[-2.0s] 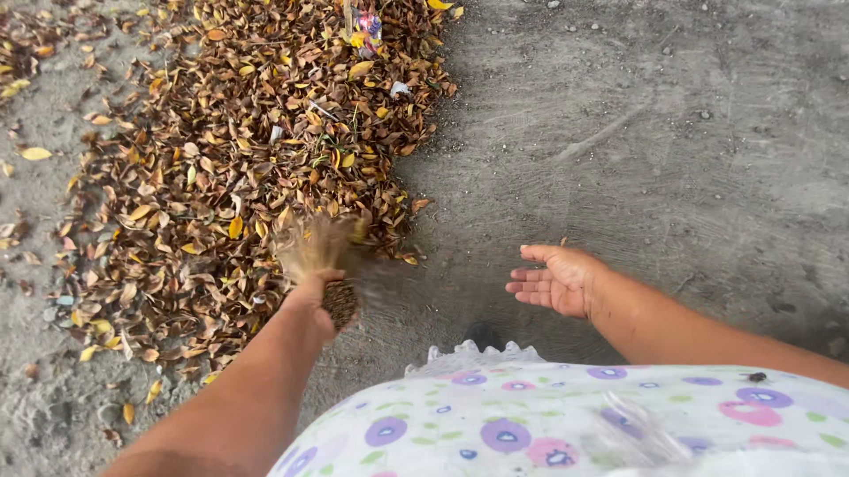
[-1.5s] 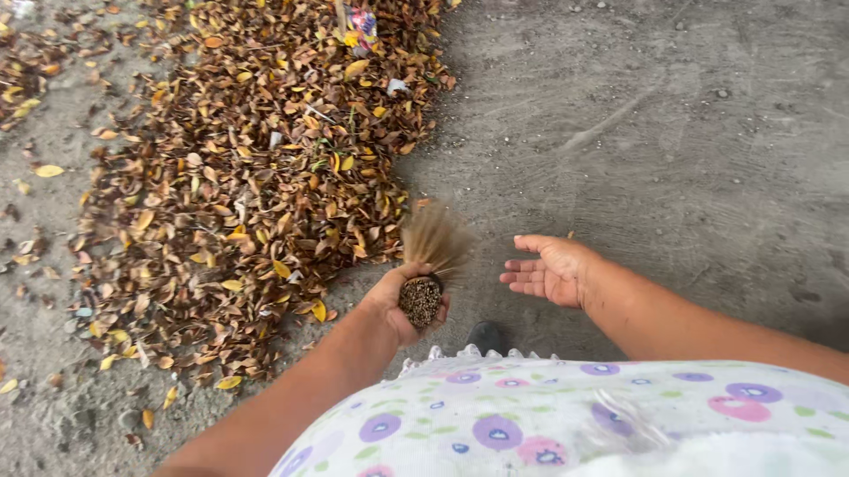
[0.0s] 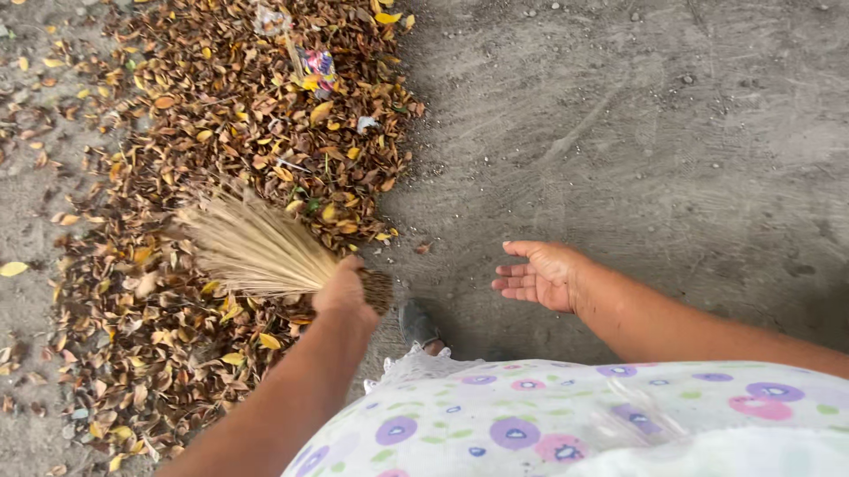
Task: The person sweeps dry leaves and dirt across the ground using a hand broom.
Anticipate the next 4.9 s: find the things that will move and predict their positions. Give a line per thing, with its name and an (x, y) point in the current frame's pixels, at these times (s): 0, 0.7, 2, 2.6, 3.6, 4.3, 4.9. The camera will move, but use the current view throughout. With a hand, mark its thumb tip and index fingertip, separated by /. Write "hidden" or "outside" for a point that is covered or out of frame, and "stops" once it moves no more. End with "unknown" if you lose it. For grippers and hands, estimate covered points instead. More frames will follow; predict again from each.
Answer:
straw hand broom: (285, 258) (265, 227) (406, 126) (286, 104) (366, 54) (374, 31) (457, 18)
pile of dry leaves: (225, 205) (213, 168) (245, 100) (270, 56) (292, 32) outside outside
left hand: (359, 262)/(354, 271) (313, 220)/(315, 225) (421, 129)/(423, 150) (353, 99)/(352, 112) (404, 51)/(401, 67) (387, 30)/(391, 42) (462, 11)/(464, 41)
right hand: (510, 247)/(510, 256) (518, 231)/(519, 240) (492, 98)/(494, 115) (531, 67)/(532, 89) (540, 59)/(538, 78) (540, 26)/(539, 47) (521, 6)/(520, 28)

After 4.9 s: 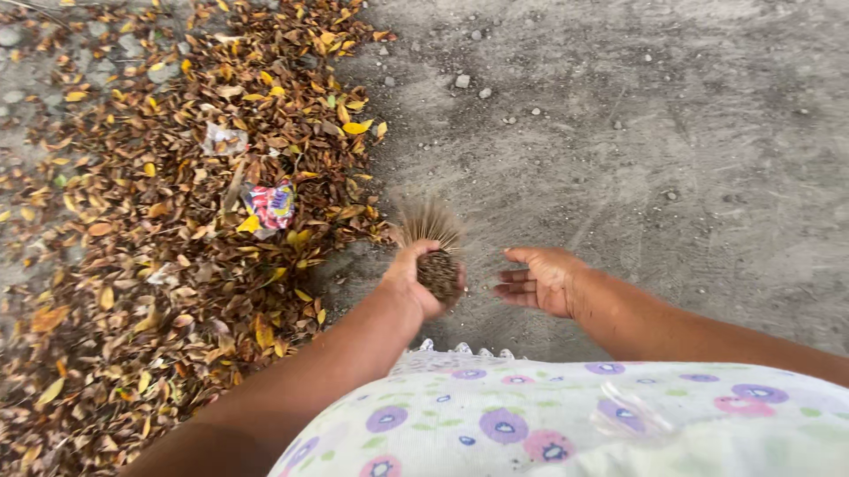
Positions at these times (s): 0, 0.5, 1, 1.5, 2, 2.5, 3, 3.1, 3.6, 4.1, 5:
straw hand broom: (432, 249) (281, 232) (358, 256) (186, 257) (386, 206) (353, 149) (291, 160) (246, 162) (348, 159) (208, 204) (288, 121)
colorful snack wrapper: (269, 207) (268, 185) (248, 195) (230, 219) (241, 201) (241, 201) (241, 201) (209, 201) (189, 222) (152, 238) (88, 286)
crumpled whitish plastic wrapper: (224, 139) (224, 139) (224, 139) (224, 139) (224, 139) (224, 139) (224, 139) (224, 139) (224, 139) (224, 139) (222, 120)
pile of dry leaves: (179, 252) (162, 235) (151, 242) (129, 242) (165, 212) (184, 153) (187, 163) (186, 160) (162, 190) (161, 194) (203, 131)
left hand: (437, 247)/(441, 271) (365, 237)/(360, 249) (346, 242)/(349, 259) (279, 236)/(284, 251) (374, 195)/(375, 213) (394, 155)/(395, 169) (293, 161)/(296, 179) (276, 155)/(281, 166) (348, 156)/(353, 172) (262, 198)/(260, 212) (319, 127)/(317, 139)
right hand: (508, 252)/(506, 259) (500, 256)/(502, 262) (484, 233)/(484, 240) (441, 219)/(447, 228) (470, 186)/(471, 201) (475, 132)/(480, 148) (488, 125)/(491, 143) (484, 127)/(487, 145) (453, 138)/(459, 154) (475, 145)/(479, 161) (508, 108)/(510, 125)

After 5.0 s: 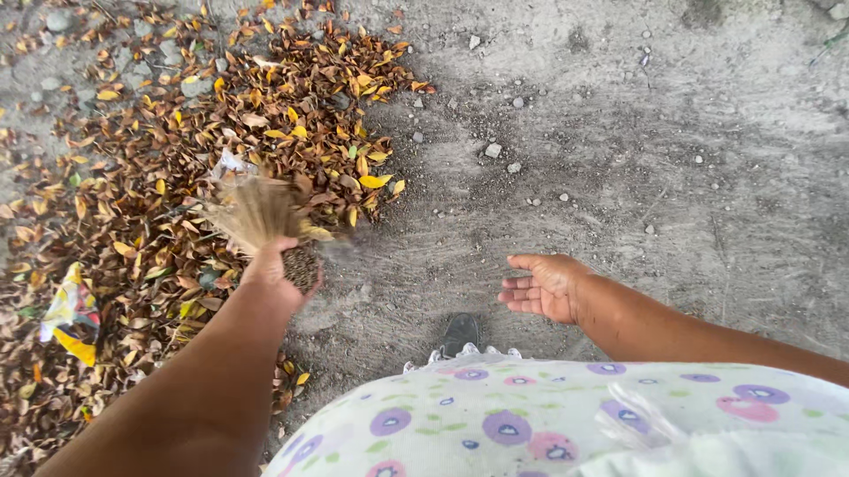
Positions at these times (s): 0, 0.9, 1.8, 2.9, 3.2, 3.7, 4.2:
straw hand broom: (272, 232) (379, 224) (396, 183) (315, 193) (170, 176) (355, 153) (252, 95)
crumpled whitish plastic wrapper: (233, 166) (156, 139) stops
pile of dry leaves: (172, 245) (189, 196) (159, 155) (111, 177) (102, 179) (112, 147) (146, 110)
left hand: (303, 243)/(302, 247) (369, 210)/(367, 225) (399, 174)/(404, 192) (293, 180)/(304, 199) (211, 181)/(213, 194) (359, 147)/(364, 164) (284, 108)/(277, 130)
right hand: (511, 261)/(513, 269) (515, 222)/(514, 233) (467, 184)/(470, 198) (427, 163)/(437, 180) (419, 163)/(430, 181) (417, 154)/(426, 172) (460, 117)/(462, 135)

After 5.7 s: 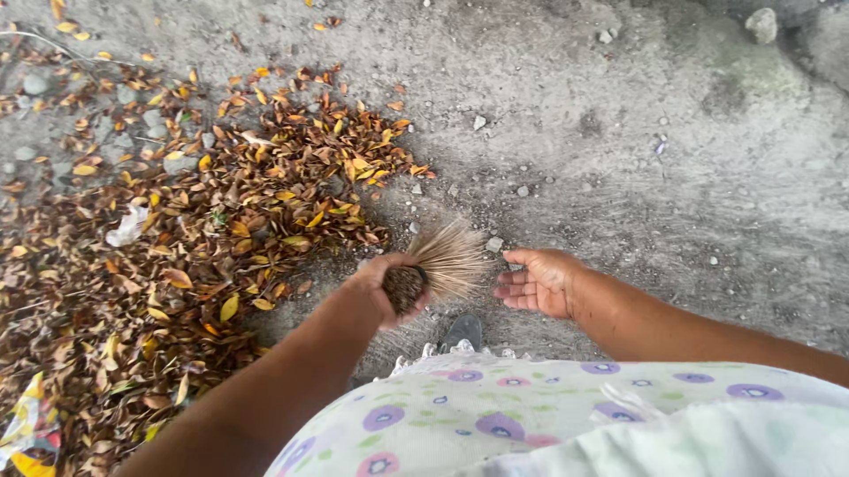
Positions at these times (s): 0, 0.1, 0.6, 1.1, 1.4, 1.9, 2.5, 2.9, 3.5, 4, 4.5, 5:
straw hand broom: (430, 272) (404, 267) (317, 220) (387, 232) (240, 181) (372, 192) (275, 153) (341, 170) (326, 108) (395, 116) (332, 67) (317, 83)
pile of dry leaves: (166, 278) (172, 276) (163, 268) (172, 228) (105, 222) (139, 204) (84, 197) (135, 174) (116, 154) (207, 110) (185, 86) (199, 85)
left hand: (417, 261)/(420, 277) (383, 254)/(380, 271) (343, 243)/(338, 255) (371, 220)/(363, 240) (281, 203)/(278, 220) (356, 194)/(354, 210) (302, 174)/(305, 189) (327, 162)/(329, 179) (339, 117)/(341, 133) (382, 98)/(379, 117) (361, 76)/(353, 93) (326, 78)/(325, 91)
right hand: (507, 255)/(504, 264) (517, 256)/(515, 264) (510, 245)/(507, 256) (516, 224)/(516, 233) (461, 195)/(462, 209) (460, 189)/(461, 202) (426, 171)/(431, 185) (442, 172)/(448, 189) (432, 105)/(438, 120) (520, 104)/(519, 121) (490, 77)/(490, 96) (511, 78)/(510, 97)

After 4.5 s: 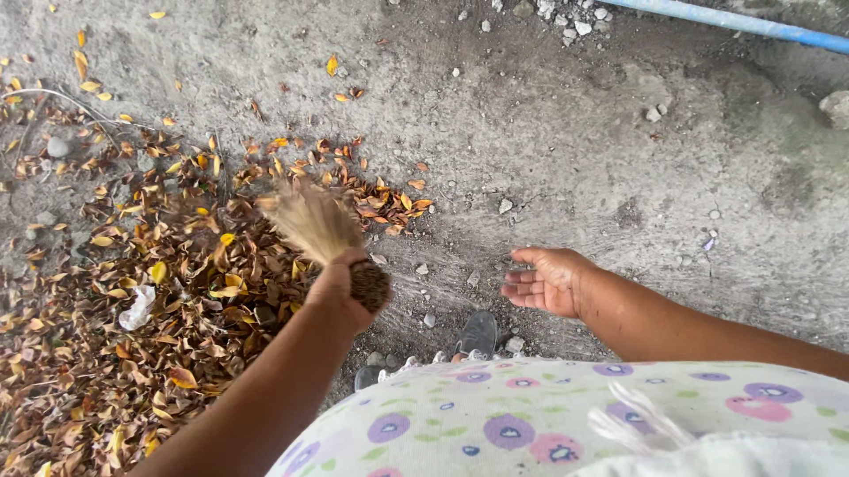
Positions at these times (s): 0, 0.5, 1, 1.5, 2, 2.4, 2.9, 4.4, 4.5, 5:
straw hand broom: (332, 241) (316, 244) (433, 217) (360, 193) (387, 155) (368, 146) (361, 127) (304, 107) (325, 102) (192, 112)
pile of dry leaves: (159, 305) (179, 281) (203, 272) (196, 218) (163, 194) (197, 175) (159, 180) (95, 178) (94, 167) (100, 186)
left hand: (363, 255)/(355, 262) (327, 242)/(326, 246) (429, 220)/(431, 228) (359, 187)/(363, 199) (393, 162)/(393, 175) (371, 139)/(378, 155) (349, 122)/(362, 139) (306, 106)/(314, 120) (313, 94)/(329, 109) (222, 107)/(231, 117)
right hand: (513, 254)/(512, 260) (538, 248)/(536, 258) (520, 238)/(517, 249) (529, 217)/(531, 231) (493, 188)/(497, 203) (521, 195)/(528, 210) (478, 172)/(485, 189) (412, 129)/(424, 147) (409, 122)/(420, 140) (416, 82)/(426, 103)

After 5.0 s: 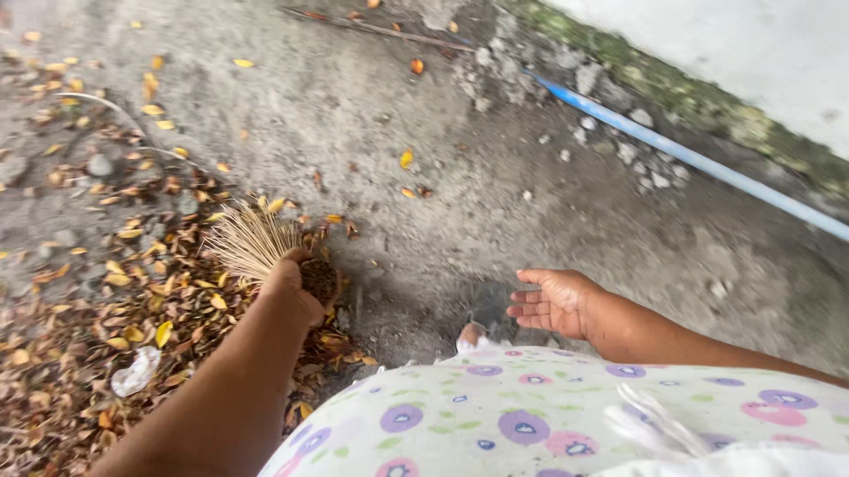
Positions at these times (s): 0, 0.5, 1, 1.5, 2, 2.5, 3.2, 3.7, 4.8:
straw hand broom: (272, 252) (485, 184) (318, 237) (513, 187) (405, 155) (502, 105) (318, 70) (322, 83) (229, 155)
pile of dry leaves: (153, 338) (236, 272) (188, 316) (243, 251) (238, 230) (253, 154) (188, 145) (184, 155) (62, 271)
left hand: (305, 252)/(309, 257) (474, 180)/(482, 194) (337, 234)/(342, 241) (497, 186)/(503, 201) (407, 147)/(416, 162) (489, 95)/(497, 112) (326, 64)/(338, 75) (308, 74)/(324, 78) (236, 152)/(251, 163)
right hand: (520, 274)/(520, 285) (536, 206)/(535, 217) (522, 226)/(522, 237) (545, 198)/(527, 224) (552, 171)/(539, 192) (567, 158)/(561, 180) (499, 128)/(496, 147) (502, 137)/(502, 157) (399, 131)/(405, 146)

